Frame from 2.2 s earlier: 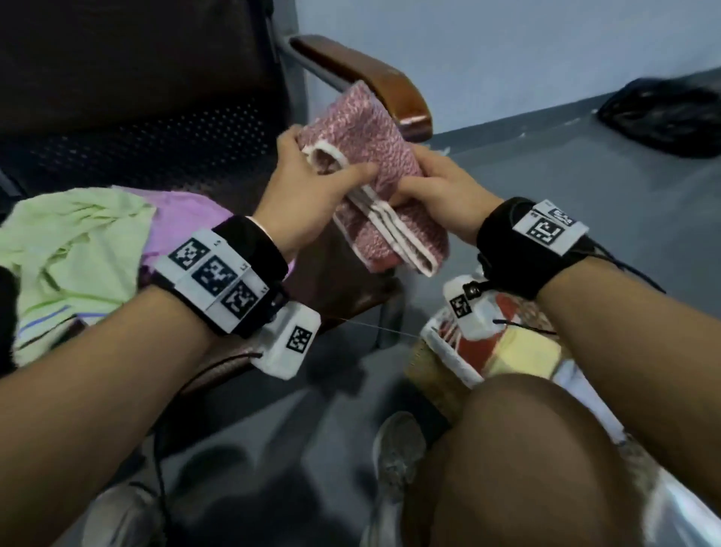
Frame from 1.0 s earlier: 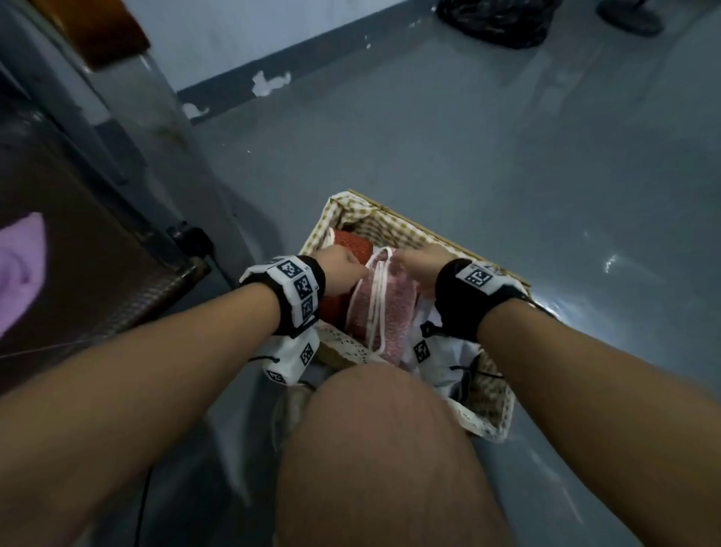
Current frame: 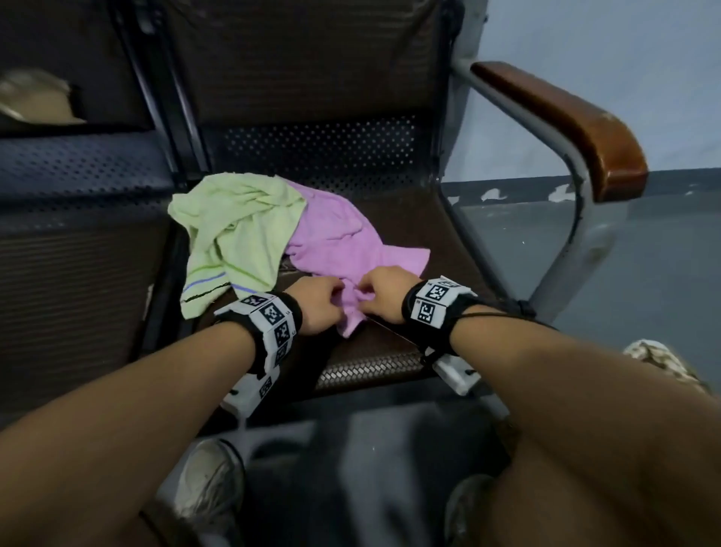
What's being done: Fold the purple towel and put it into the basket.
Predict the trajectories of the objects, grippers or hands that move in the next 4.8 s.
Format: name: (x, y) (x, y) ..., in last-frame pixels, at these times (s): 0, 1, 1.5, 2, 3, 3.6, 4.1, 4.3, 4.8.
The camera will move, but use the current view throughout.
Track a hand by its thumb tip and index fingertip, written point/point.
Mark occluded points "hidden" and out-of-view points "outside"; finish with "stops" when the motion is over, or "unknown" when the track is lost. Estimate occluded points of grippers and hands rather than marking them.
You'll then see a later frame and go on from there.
purple towel: (338, 242) (378, 267) (380, 285) (383, 267) (380, 259) (380, 256) (385, 230) (385, 228) (377, 228)
left hand: (343, 315)/(341, 298) (364, 228)/(337, 218) (345, 211)/(352, 234) (307, 214)/(317, 229) (375, 183)/(393, 196) (372, 178)/(396, 186) (317, 144)/(322, 170) (345, 177)/(314, 163) (259, 175)/(276, 149)
right hand: (358, 304)/(365, 298) (389, 219)/(401, 211) (358, 266)/(369, 233) (407, 224)/(410, 217) (408, 206)/(405, 231) (418, 205)/(411, 237) (451, 197)/(437, 217) (445, 190)/(432, 194) (449, 186)/(450, 220)

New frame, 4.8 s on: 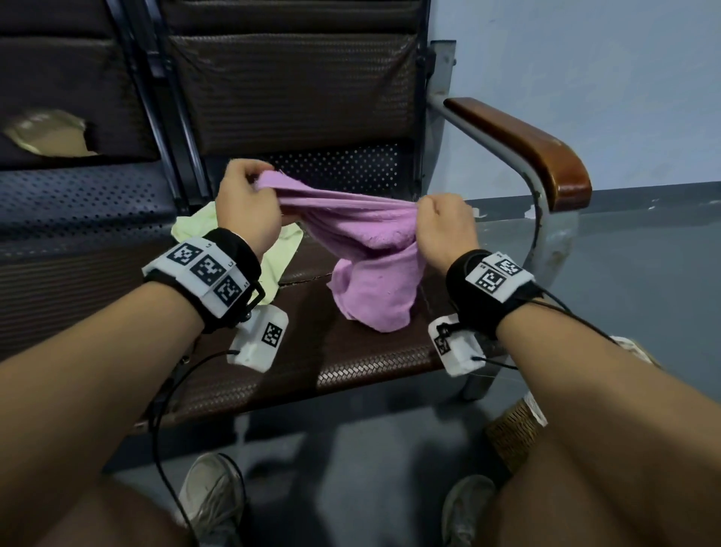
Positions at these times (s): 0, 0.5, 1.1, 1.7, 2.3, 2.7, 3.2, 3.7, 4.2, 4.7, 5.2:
purple towel: (367, 246) (322, 271) (319, 268) (330, 257) (328, 254) (337, 252) (344, 263) (347, 217) (351, 184) (363, 218) (362, 230)
left hand: (263, 195)/(277, 173) (300, 203)/(321, 188) (272, 182)/(291, 173) (238, 205)/(263, 188) (235, 177)/(257, 158) (237, 202)/(253, 182) (287, 232)/(278, 228) (263, 122)/(268, 129) (260, 46)/(260, 85) (334, 154)/(350, 130) (337, 99)/(343, 111)
right hand: (426, 201)/(428, 229) (338, 267)/(365, 276) (365, 261)/(382, 282) (392, 258)/(387, 267) (395, 215)/(392, 220) (420, 202)/(420, 219) (441, 226)/(426, 207) (440, 148)/(463, 172) (431, 100)/(426, 138) (389, 163)/(361, 161) (408, 158)/(404, 159)

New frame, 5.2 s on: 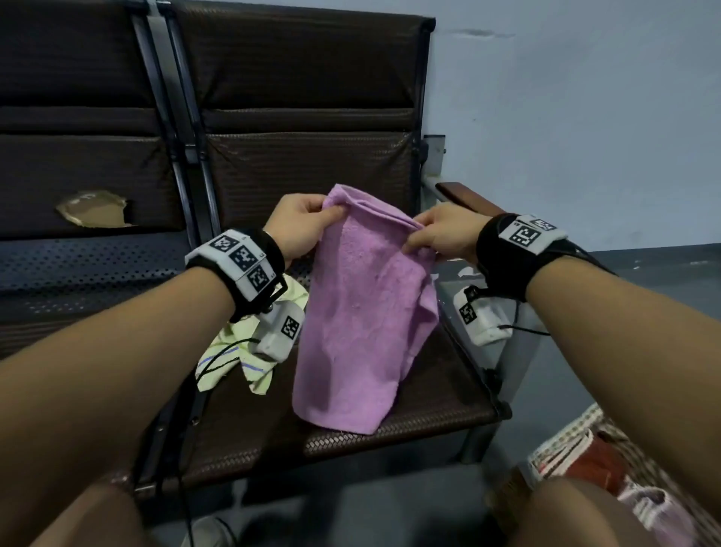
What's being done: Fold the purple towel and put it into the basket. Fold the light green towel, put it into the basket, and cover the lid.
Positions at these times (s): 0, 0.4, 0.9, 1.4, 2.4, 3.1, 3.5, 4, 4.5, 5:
purple towel: (363, 310) (357, 227) (354, 376) (345, 349) (350, 366) (339, 359) (428, 341) (663, 509) outside outside
left hand: (344, 207)/(349, 214) (316, 215)/(317, 202) (316, 403)/(321, 399) (312, 328)/(311, 328) (311, 356)/(308, 369) (319, 374)/(320, 353) (414, 297)/(394, 286) (661, 473)/(641, 463) outside (697, 517)/(690, 517)
right hand: (402, 251)/(399, 251) (400, 197)/(384, 198) (390, 385)/(388, 386) (363, 314)/(367, 295) (373, 364)/(375, 343) (346, 375)/(350, 344) (416, 339)/(417, 324) (688, 491)/(651, 478) outside (711, 514)/(711, 530)

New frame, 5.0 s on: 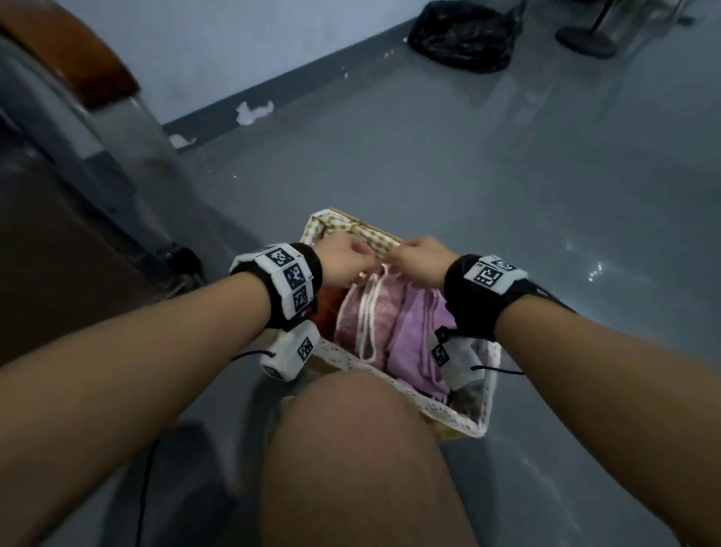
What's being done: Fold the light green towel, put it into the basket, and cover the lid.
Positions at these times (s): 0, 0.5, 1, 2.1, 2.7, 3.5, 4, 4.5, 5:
left hand: (377, 265)/(375, 268) outside outside outside outside outside outside outside outside
right hand: (385, 256)/(387, 268) outside outside outside outside outside outside outside outside

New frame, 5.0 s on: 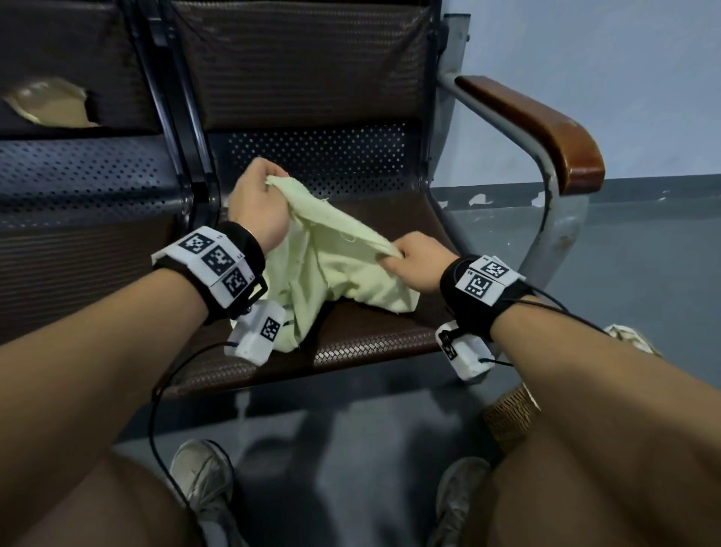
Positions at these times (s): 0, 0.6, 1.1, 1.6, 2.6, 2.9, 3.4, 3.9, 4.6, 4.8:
light green striped towel: (324, 257) (339, 255) (323, 256) (327, 243) (348, 237) (349, 247) (367, 245) (343, 191) (375, 182) (367, 197)
left hand: (268, 194)/(291, 182) (307, 196)/(325, 193) (299, 186)/(306, 177) (332, 162)/(348, 184) (277, 194)/(279, 183) (255, 206)/(259, 200) (310, 223)/(292, 212) (249, 88)/(250, 110) (252, 22)/(246, 96) (328, 31)/(315, 94)
right hand: (377, 258)/(387, 273) (364, 221)/(379, 231) (360, 248)/(345, 237) (306, 254)/(328, 266) (397, 229)/(417, 246) (407, 246)/(440, 251) (430, 208)/(449, 234) (450, 153)/(444, 122) (474, 53)/(494, 102) (443, 60)/(438, 115)

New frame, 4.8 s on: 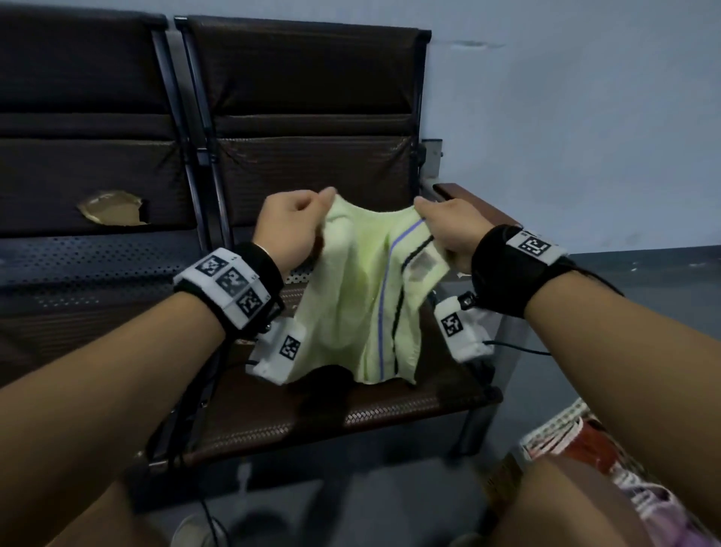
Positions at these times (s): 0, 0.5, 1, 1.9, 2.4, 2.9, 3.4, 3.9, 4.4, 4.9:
light green striped towel: (360, 291) (368, 301) (369, 297) (366, 366) (358, 356) (353, 348) (355, 356) (343, 354) (492, 340) (597, 452)
left hand: (332, 189)/(323, 226) (337, 231)/(344, 209) (350, 222)/(344, 212) (332, 351)/(339, 351) (313, 335)/(312, 343) (328, 384)/(331, 356) (318, 347)/(306, 347) (329, 366)/(324, 347) (507, 288)/(472, 265) (602, 432)/(593, 424)
right hand: (411, 199)/(412, 230) (392, 245)/(374, 243) (399, 234)/(401, 236) (389, 348)/(387, 354) (372, 320)/(376, 307) (385, 366)/(377, 346) (384, 341)/(394, 345) (350, 375)/(349, 339) (491, 334)/(484, 316) (607, 442)/(601, 448)

